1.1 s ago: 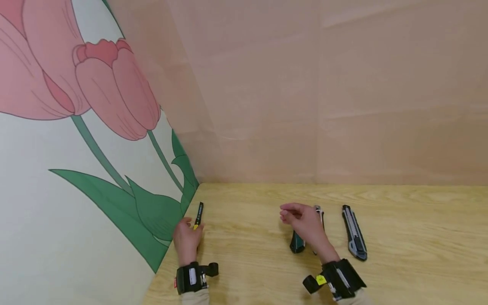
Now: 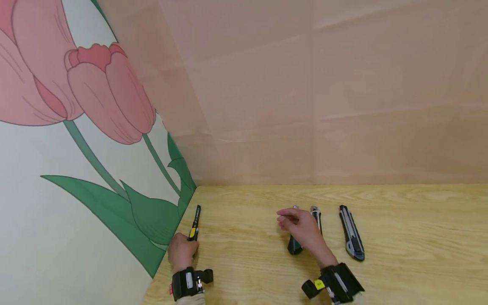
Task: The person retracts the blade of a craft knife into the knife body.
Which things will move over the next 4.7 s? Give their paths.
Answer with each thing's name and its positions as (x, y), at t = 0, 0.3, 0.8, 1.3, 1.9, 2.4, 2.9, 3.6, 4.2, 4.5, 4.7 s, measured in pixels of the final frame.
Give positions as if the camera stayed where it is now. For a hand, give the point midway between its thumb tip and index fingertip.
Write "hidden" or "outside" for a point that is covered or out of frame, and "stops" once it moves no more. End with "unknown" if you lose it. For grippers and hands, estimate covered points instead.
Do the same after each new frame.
black craft knife with yellow slider: (191, 241) (194, 236) (211, 220) (242, 213) (264, 214) (277, 218) (283, 219) (288, 217) (292, 215) stops
left hand: (205, 245) (205, 241) (225, 222) (256, 214) (277, 217) (291, 220) (295, 220) (298, 222) (298, 229) (301, 232) (301, 232)
right hand: (291, 216) (291, 217) (290, 217) (290, 218) (289, 214) (291, 211) (295, 208) (301, 205) (306, 201) stops

